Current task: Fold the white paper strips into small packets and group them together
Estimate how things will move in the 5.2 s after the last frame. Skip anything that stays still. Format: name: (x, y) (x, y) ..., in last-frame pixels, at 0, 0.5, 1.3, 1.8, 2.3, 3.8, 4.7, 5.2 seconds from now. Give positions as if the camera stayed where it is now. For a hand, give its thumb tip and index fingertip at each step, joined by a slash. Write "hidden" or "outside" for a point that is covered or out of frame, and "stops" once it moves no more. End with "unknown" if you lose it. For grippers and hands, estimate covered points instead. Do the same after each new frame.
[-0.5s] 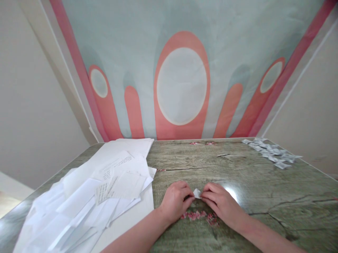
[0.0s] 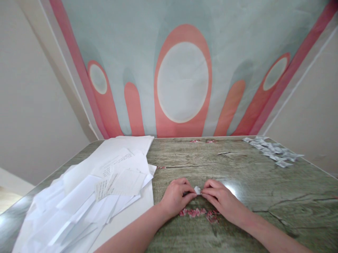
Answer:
left hand: (196, 195)/(197, 196) (194, 191)/(192, 193) (195, 191)/(191, 190) (196, 191)/(194, 188) (199, 204)/(198, 199) (195, 207)/(196, 198) (190, 210)/(195, 198) (192, 198)/(193, 196)
right hand: (203, 194)/(202, 200) (202, 190)/(205, 195) (202, 191)/(204, 193) (202, 191)/(204, 193) (202, 191)/(204, 193) (200, 191)/(203, 193) (202, 192)/(206, 191) (199, 192)/(202, 193)

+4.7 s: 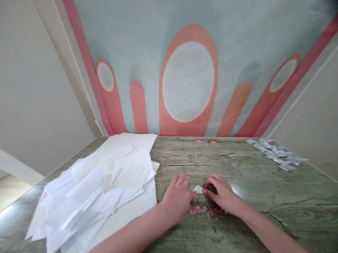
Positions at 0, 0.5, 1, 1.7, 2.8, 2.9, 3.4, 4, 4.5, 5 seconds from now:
left hand: (191, 207)/(197, 196) (193, 195)/(194, 193) (196, 194)/(194, 190) (199, 192)/(198, 191) (198, 190)/(196, 193) (198, 189)/(196, 193) (199, 189)/(199, 190) (200, 189)/(198, 193) (198, 185)/(196, 189) (199, 190)/(197, 196)
right hand: (204, 190)/(207, 190) (200, 190)/(203, 192) (200, 192)/(204, 192) (200, 192)/(201, 196) (203, 189)/(203, 193) (202, 190)/(202, 192) (204, 189)/(209, 197) (204, 189)/(208, 197) (203, 188)/(209, 199) (202, 192)/(205, 200)

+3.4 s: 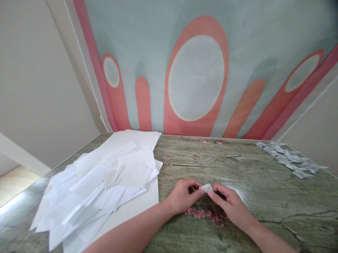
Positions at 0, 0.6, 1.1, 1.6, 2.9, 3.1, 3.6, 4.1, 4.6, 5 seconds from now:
small folded paper packet: (206, 188) (207, 189) (205, 187) (202, 187) (202, 194) (204, 195) (208, 189) (207, 189) (205, 195) (205, 196)
left hand: (204, 192)/(204, 193) (206, 192)/(203, 196) (203, 188)/(201, 192) (205, 193)/(202, 199) (207, 198)/(204, 200) (209, 198)/(206, 200) (202, 190)/(202, 193) (203, 189)/(206, 188) (205, 196)/(206, 192) (203, 195)/(206, 195)
right hand: (209, 192)/(215, 201) (210, 192)/(214, 201) (209, 192)/(215, 203) (207, 195)/(210, 204) (209, 195)/(209, 200) (210, 194)/(211, 201) (214, 188)/(212, 191) (213, 189)/(212, 192) (209, 194)/(208, 197) (208, 193)/(206, 197)

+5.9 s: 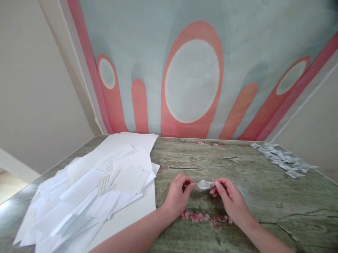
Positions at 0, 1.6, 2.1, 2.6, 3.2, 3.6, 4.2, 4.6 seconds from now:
small folded paper packet: (204, 185) (202, 188) (202, 188) (197, 187) stops
left hand: (193, 184)/(194, 187) (194, 188)/(197, 190) (194, 188)/(196, 188) (194, 184)/(194, 182) (198, 191)/(194, 177) (197, 191)/(194, 178) (198, 191)/(194, 179) (200, 196)/(196, 182)
right hand: (216, 183)/(213, 185) outside/(150, 252) (173, 233)/(175, 233) (207, 192)/(198, 185) (202, 195)/(200, 186) (205, 194)/(200, 185) (206, 195)/(199, 184) (208, 196)/(199, 183)

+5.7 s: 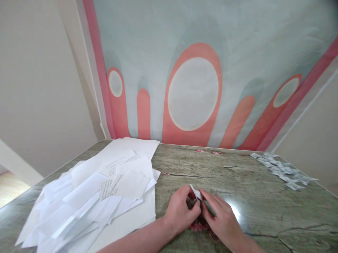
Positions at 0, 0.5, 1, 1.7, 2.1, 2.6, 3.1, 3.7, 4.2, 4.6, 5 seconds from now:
small folded paper packet: (197, 193) (196, 192) (201, 193) (199, 195) (221, 179) outside outside outside outside (309, 189) (309, 189)
left hand: (197, 202)/(195, 202) (193, 196)/(195, 193) (193, 195)/(194, 191) (191, 197)/(191, 195) (188, 194)/(191, 192) (187, 192)/(190, 191) (188, 192)/(189, 190) (189, 193)/(189, 191) (190, 193)/(189, 191) (188, 192)/(190, 191) (186, 212)/(190, 201)
right hand: (205, 205)/(199, 191) (207, 198)/(201, 190) (212, 196)/(207, 195) (210, 198)/(206, 196) (229, 180)/(224, 181) (336, 189)/(330, 189) (328, 189)/(324, 185) (327, 186)/(322, 183) (327, 185)/(323, 181) (336, 172)/(333, 168) (241, 202)/(231, 194)

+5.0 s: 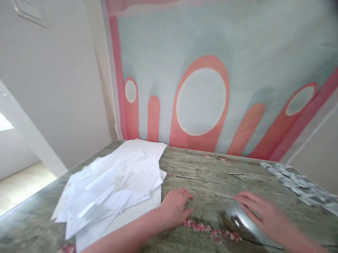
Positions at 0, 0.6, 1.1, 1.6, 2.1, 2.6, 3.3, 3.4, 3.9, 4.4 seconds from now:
white paper slip with printed text: (142, 180) (142, 180) (142, 178) (142, 179) (182, 195) (199, 205) (200, 206) stops
left hand: (190, 210)/(194, 201) (149, 192)/(146, 182) (143, 190)/(142, 195) (146, 189)/(141, 195) (172, 187)/(170, 178) (191, 202)/(188, 188) (193, 206)/(192, 216) (192, 204)/(191, 214) (199, 219)/(204, 208) (209, 250)/(206, 216)
right hand: (245, 208)/(235, 199) (208, 228)/(200, 227) (210, 228)/(201, 226) (209, 229)/(201, 226) (209, 226)/(206, 208) (212, 221)/(205, 216) (214, 213)/(209, 216) (214, 209)/(210, 214) (211, 205)/(210, 210) (213, 206)/(211, 209)

